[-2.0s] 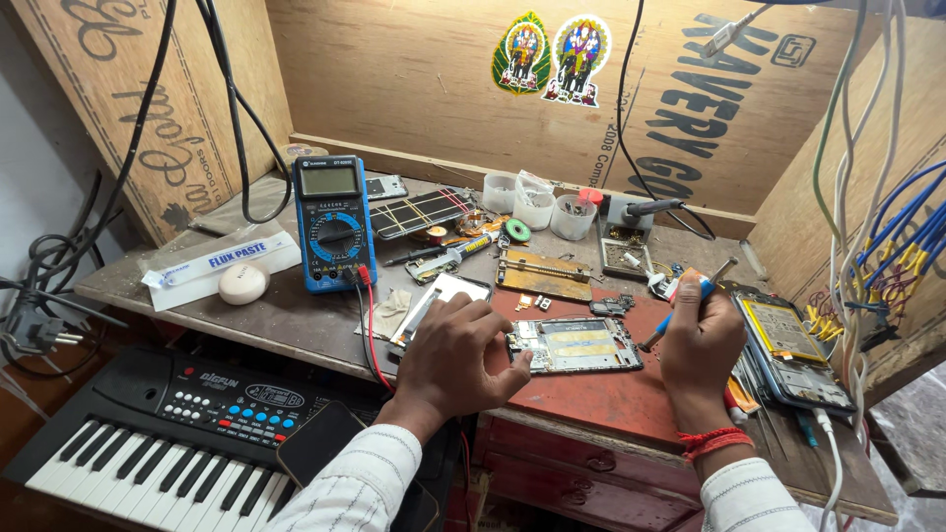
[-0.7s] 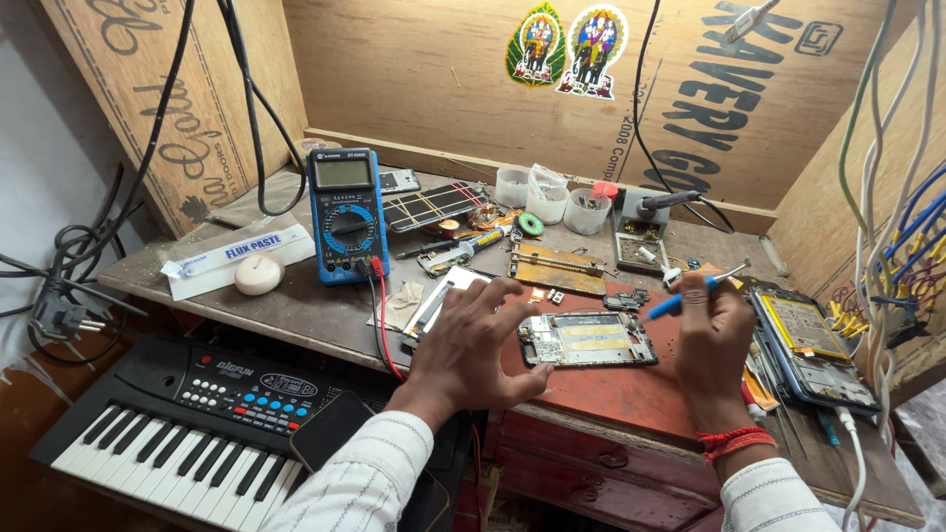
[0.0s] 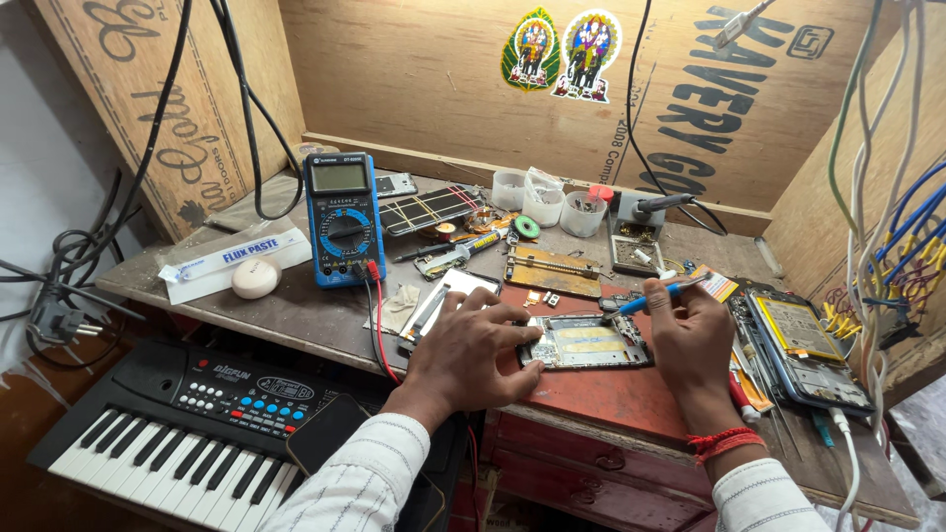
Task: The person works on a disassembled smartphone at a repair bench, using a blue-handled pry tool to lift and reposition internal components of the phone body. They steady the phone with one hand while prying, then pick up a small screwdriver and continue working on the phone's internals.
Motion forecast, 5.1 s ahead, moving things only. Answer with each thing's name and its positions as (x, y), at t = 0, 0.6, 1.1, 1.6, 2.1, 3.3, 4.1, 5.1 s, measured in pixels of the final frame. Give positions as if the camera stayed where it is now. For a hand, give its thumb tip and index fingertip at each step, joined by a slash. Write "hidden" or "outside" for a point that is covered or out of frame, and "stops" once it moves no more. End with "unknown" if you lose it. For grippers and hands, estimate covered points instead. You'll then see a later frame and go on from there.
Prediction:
blue-handled pry tool: (661, 296) (668, 304) (667, 306) (668, 314) stops
right hand: (650, 281)/(651, 296) (666, 283)/(659, 304) (668, 282)/(665, 309) (671, 289)/(667, 316) (659, 287)/(656, 308) (649, 295)/(647, 309) (670, 296)/(666, 312) (660, 294)/(659, 313)

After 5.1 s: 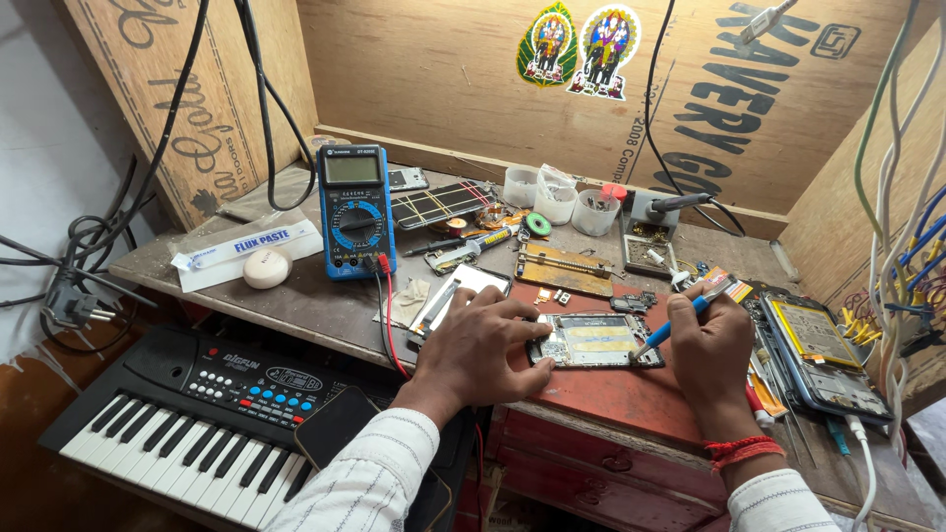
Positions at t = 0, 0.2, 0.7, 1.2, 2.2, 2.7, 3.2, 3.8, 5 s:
blue-handled pry tool: (681, 318) (687, 315) (632, 329) (685, 323) (660, 326) (704, 311) (694, 299) (690, 302) (699, 305)
right hand: (677, 295)/(675, 314) (672, 293)/(670, 310) (628, 328)/(625, 325) (685, 304)/(680, 322) (651, 314)/(649, 324) (703, 285)/(699, 302) (690, 283)/(686, 299) (687, 290)/(682, 299) (695, 292)/(693, 296)

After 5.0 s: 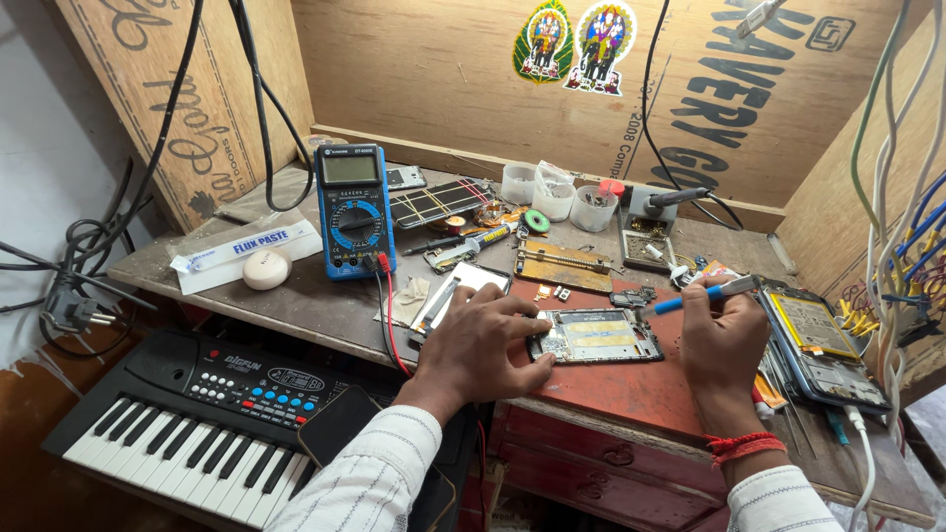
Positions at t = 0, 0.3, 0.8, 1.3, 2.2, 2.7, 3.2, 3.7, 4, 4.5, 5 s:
blue-handled pry tool: (698, 297) (702, 295) (693, 296) (701, 291) (686, 295) (702, 292) (683, 295) (692, 297) (718, 287) (696, 295) (703, 291)

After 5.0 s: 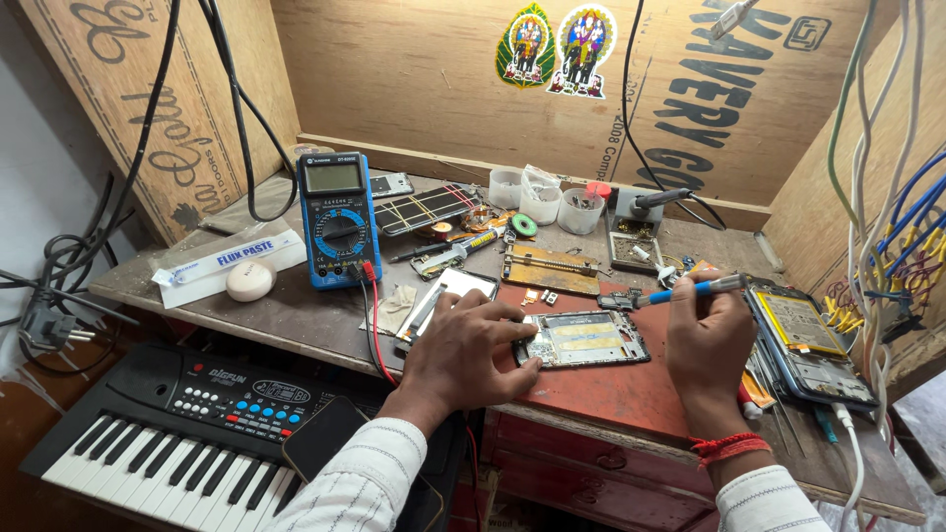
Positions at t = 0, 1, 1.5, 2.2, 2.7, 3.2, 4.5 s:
blue-handled pry tool: (689, 291) (689, 289) (683, 298) (713, 267) (688, 292) (651, 311) (651, 311)
left hand: (537, 366)/(529, 334) (536, 366)/(529, 335) (532, 363)/(529, 336) (520, 354)/(525, 333) (522, 353)/(523, 334) (523, 348)/(523, 324) (521, 343)/(519, 321)
right hand: (679, 279)/(680, 290) (684, 275)/(685, 281) (681, 281)/(680, 291) (675, 283)/(706, 254) (671, 302)/(674, 298) (708, 300)/(710, 281) (691, 351)/(696, 350)

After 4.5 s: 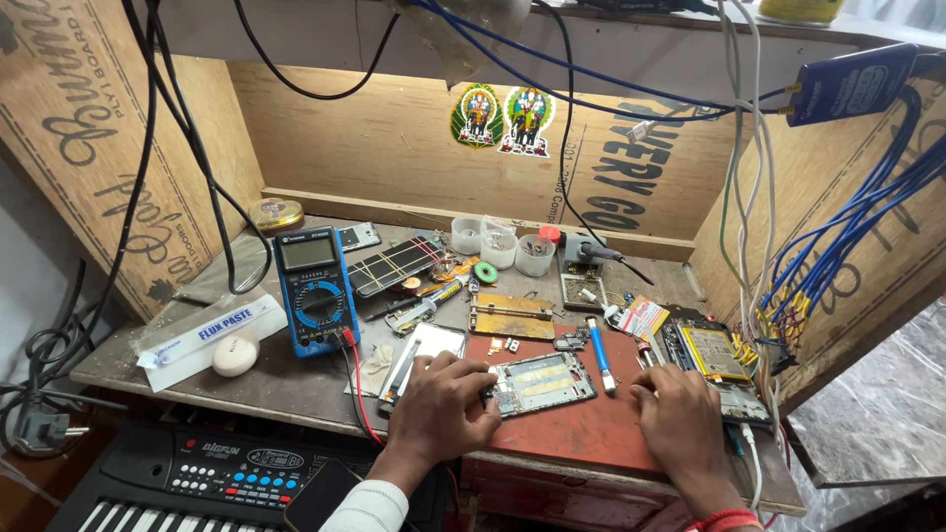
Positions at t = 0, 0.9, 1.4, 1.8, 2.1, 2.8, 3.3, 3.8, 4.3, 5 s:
blue-handled pry tool: (600, 355) (600, 351) (683, 343) (677, 381) (676, 377) (666, 386) stops
small red screwdriver with white cap: (647, 361) (647, 361) (647, 361) (647, 361) (647, 361) (661, 406) (690, 399) (670, 347) (615, 352) (591, 355)
left hand: (495, 402)/(492, 382) (494, 401)/(491, 383) (493, 401)/(491, 383) (495, 401)/(492, 382) (493, 401)/(490, 381) (494, 402)/(490, 383) (502, 411)/(487, 368) (503, 414)/(483, 358) stops
right hand: (633, 390)/(638, 388) (602, 385)/(621, 391) (699, 381)/(712, 385) (697, 414)/(711, 420) (696, 408)/(712, 411) (668, 433)/(684, 430) (697, 389)/(701, 378) (643, 339)/(648, 342) (609, 334)/(598, 321) (598, 360)/(581, 340)

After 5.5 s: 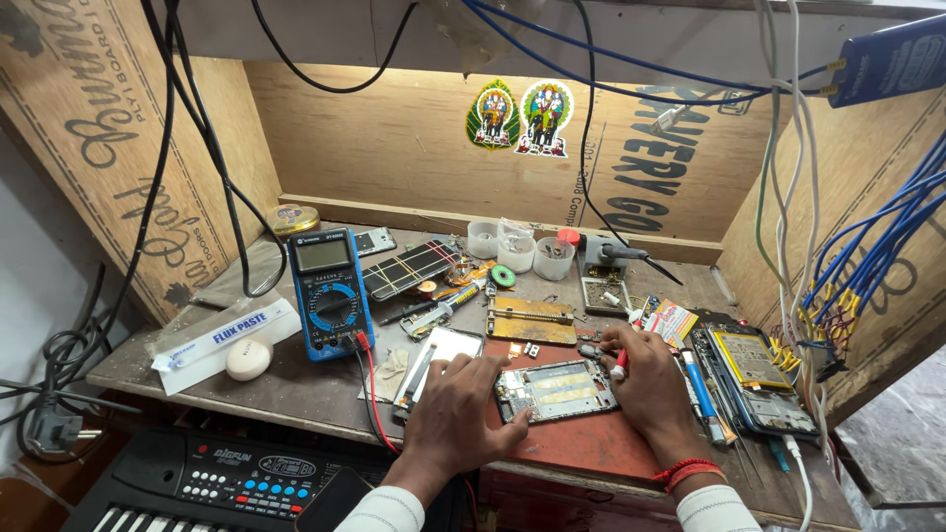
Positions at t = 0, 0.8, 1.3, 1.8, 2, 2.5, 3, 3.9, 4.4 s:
small red screwdriver with white cap: (621, 362) (634, 335) (622, 323) (656, 364) (635, 381) (672, 370) (683, 378) (666, 366) (658, 363)
small black phone component: (594, 340) (601, 339) (599, 334) (599, 354) (589, 368) (626, 356) (629, 373) (611, 353) (607, 350)
right hand: (604, 359)/(607, 339) (612, 334)/(617, 321) (606, 340)/(610, 314) (615, 365)/(625, 344) (594, 380)/(604, 360) (636, 356)/(655, 337) (640, 353)/(657, 346) (622, 364)/(641, 338) (614, 372)/(637, 336)

